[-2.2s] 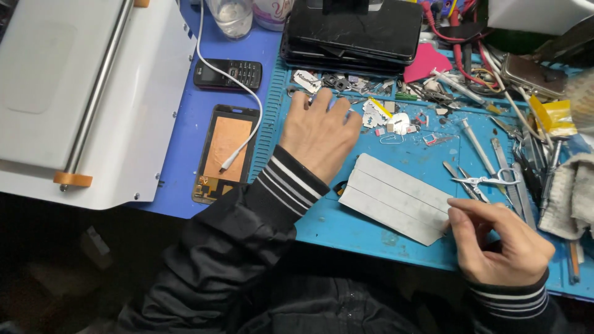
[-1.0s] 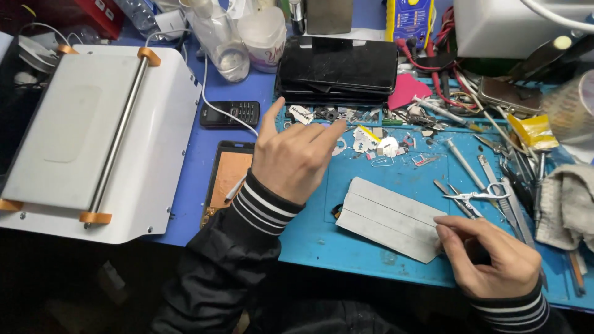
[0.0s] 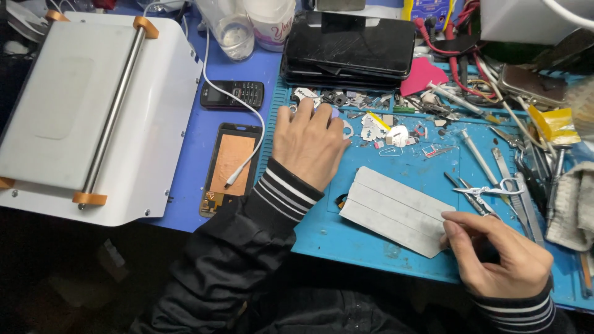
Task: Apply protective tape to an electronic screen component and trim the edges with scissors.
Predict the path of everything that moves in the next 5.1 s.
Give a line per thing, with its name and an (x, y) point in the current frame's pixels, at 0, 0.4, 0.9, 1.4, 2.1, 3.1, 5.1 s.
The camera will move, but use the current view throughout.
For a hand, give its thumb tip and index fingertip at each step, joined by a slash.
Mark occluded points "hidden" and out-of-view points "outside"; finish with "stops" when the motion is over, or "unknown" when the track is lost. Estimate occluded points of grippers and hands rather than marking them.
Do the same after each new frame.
screen panel covered in white tape: (397, 211) (397, 211) (397, 211) (407, 222) (374, 223) (373, 233) (374, 234)
small flat metal pry tool with holes: (346, 130) (345, 127) (437, 246) (455, 253) (455, 247) (447, 245) (416, 234)
left hand: (344, 136)/(332, 127) (331, 127)/(328, 132) (421, 242)/(424, 233) (384, 210)/(387, 160) (336, 225)/(340, 204) (367, 286)/(373, 278) (382, 283)/(384, 274)
right hand: (451, 226)/(453, 216) (443, 235)/(446, 220) (431, 256)/(439, 236) (460, 251)/(470, 251) (461, 245)/(470, 246) (456, 255)/(458, 237) outside

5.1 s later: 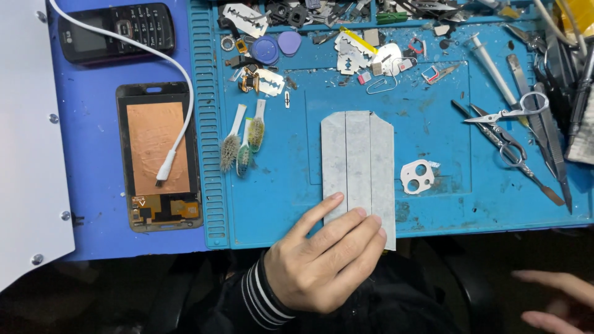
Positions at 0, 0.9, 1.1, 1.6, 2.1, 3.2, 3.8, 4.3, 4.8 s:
screen panel covered in white tape: (358, 180) (356, 176) (354, 176) (356, 182) (357, 181) (357, 191) (364, 188) (368, 188) (366, 183)
small flat metal pry tool with holes: (418, 176) (423, 166) (376, 179) (368, 155) (362, 164) (366, 149) (370, 188) (372, 140) (358, 190)
left hand: (379, 247)/(382, 237) (373, 241)/(381, 228) (371, 244)/(379, 229) (371, 247)/(375, 239) (371, 253)/(375, 239) (363, 247)/(369, 242) (376, 243)/(382, 240) (384, 258)/(388, 246) (380, 258)/(386, 246)
right hand: (530, 321)/(519, 275) (453, 191)/(436, 163) (407, 208)/(387, 181) (391, 186)/(372, 161) (385, 197)/(366, 171) (387, 182)/(368, 159) (397, 216)/(376, 190) (391, 168)/(376, 146) (382, 213)/(365, 185)

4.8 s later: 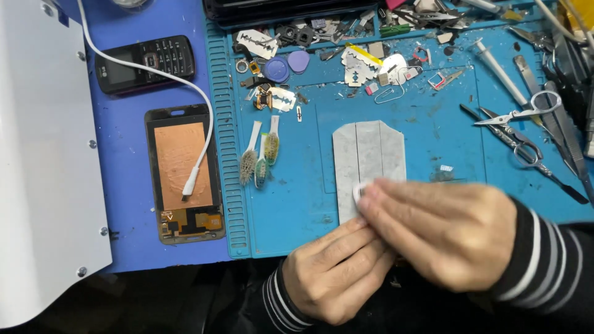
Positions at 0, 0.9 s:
small flat metal pry tool with holes: (362, 192) (385, 174)
right hand: (388, 214)/(369, 188) (403, 211)/(386, 190)

